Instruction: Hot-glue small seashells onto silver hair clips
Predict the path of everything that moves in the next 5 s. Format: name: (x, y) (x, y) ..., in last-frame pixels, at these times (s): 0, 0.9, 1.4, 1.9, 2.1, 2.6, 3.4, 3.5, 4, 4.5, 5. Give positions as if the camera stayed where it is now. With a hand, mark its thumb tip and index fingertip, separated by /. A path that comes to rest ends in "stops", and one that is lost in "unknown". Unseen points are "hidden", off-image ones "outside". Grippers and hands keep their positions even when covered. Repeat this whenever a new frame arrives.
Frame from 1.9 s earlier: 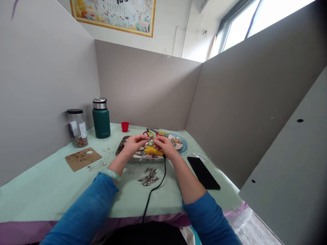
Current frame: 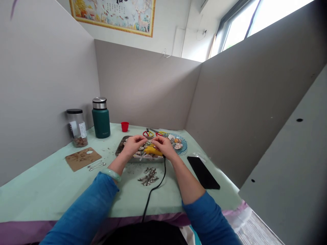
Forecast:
hair clip decorated with greenish shells: (149, 142) (150, 143) (151, 143) (151, 143) (152, 143) (150, 141) (164, 140) (169, 141) (172, 144) stops
right hand: (152, 141)/(152, 143) (153, 141)/(153, 144) (153, 139)/(155, 144) (153, 139)/(155, 144) (153, 139)/(155, 144) (152, 142)/(152, 141) (165, 137)/(165, 138) (171, 137)/(170, 138) (175, 145)/(174, 145) (177, 149)/(176, 148) (174, 138)/(172, 139)

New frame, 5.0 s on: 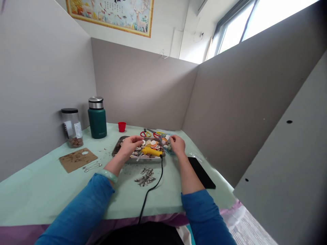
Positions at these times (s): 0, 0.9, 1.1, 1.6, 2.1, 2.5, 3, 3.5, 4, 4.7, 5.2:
left hand: (146, 142)/(144, 140) (147, 143)/(147, 140) (149, 144)/(148, 141) (150, 146)/(149, 143) (149, 143)/(148, 139) (149, 144)/(148, 140) (149, 143)/(147, 140) (149, 144)/(148, 141) (149, 146)/(145, 147) (146, 140)/(144, 141) (135, 149)/(136, 149)
right hand: (171, 138)/(169, 139) (150, 144)/(149, 145) (151, 144)/(150, 145) (151, 145)/(151, 146) (152, 142)/(152, 144) (157, 138)/(157, 140) (150, 143)/(151, 144) (150, 143)/(151, 145) (149, 144)/(148, 145) (152, 141)/(151, 144) (150, 155)/(153, 150)

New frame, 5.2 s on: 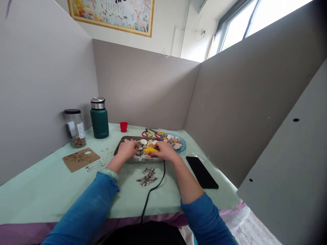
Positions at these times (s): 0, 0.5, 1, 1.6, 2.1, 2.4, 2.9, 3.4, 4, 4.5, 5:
small white seashell: hidden hidden (140, 145) (147, 143) (151, 141) (152, 141) (153, 141) (154, 141) (154, 141) (154, 141) (151, 141)
left hand: (137, 149)/(138, 148) (136, 155)/(137, 154) (142, 141)/(141, 142) (148, 144)/(146, 142) (140, 149)/(135, 155) (139, 149)/(134, 154) (133, 147)/(135, 148) (126, 152)/(127, 152) (126, 152)/(129, 152) (126, 153)/(127, 151) (147, 141)/(146, 141)
right hand: (152, 154)/(155, 149) (155, 151)/(156, 148) (153, 148)/(156, 148) (149, 146)/(148, 144) (152, 143)/(153, 143) (153, 142)/(153, 142) (154, 140)/(155, 141) (154, 141)/(155, 140) (154, 141)/(155, 141) (154, 141)/(154, 141) (152, 143)/(152, 142)

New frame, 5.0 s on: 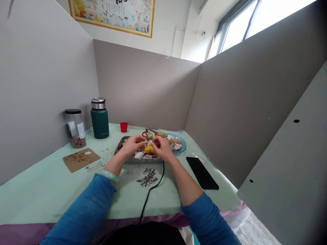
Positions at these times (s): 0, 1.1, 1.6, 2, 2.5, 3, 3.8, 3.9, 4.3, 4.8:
small white seashell: (151, 142) (151, 142) (151, 142) (151, 142) (150, 142) (150, 142) (149, 146) (149, 147) (148, 149) (146, 141)
left hand: (148, 142)/(146, 141) (138, 150)/(131, 156) (137, 145)/(137, 146) (130, 158)/(131, 157) (127, 157)/(129, 156) (128, 157)/(131, 155) (134, 151)/(136, 149) (134, 152)/(135, 151) (138, 149)/(137, 148) (149, 144)/(147, 149)
right hand: (152, 143)/(152, 143) (151, 144)/(152, 145) (151, 143)/(152, 144) (151, 144)/(152, 145) (150, 145)/(151, 145) (150, 145)/(151, 145) (149, 148)/(150, 147) (148, 149)/(149, 148) (148, 151)/(148, 150) (149, 147)/(147, 144)

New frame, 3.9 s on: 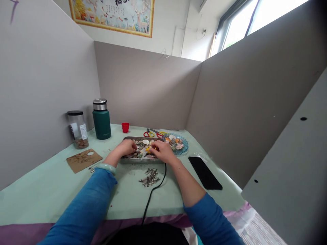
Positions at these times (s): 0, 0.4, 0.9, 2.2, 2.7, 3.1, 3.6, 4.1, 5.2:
small white seashell: (150, 148) (149, 149) (147, 142) (153, 141) (153, 138) (151, 140) stops
left hand: (135, 153)/(137, 151) (139, 149)/(138, 149) (151, 144)/(148, 149) (144, 171)/(145, 173) (145, 150)/(145, 152) (149, 143)/(146, 141) (149, 142)/(149, 141) stops
right hand: (150, 149)/(151, 148) (149, 152)/(149, 150) (150, 147)/(148, 144) (154, 143)/(153, 142) (154, 141)/(153, 140) (152, 142)/(151, 141) stops

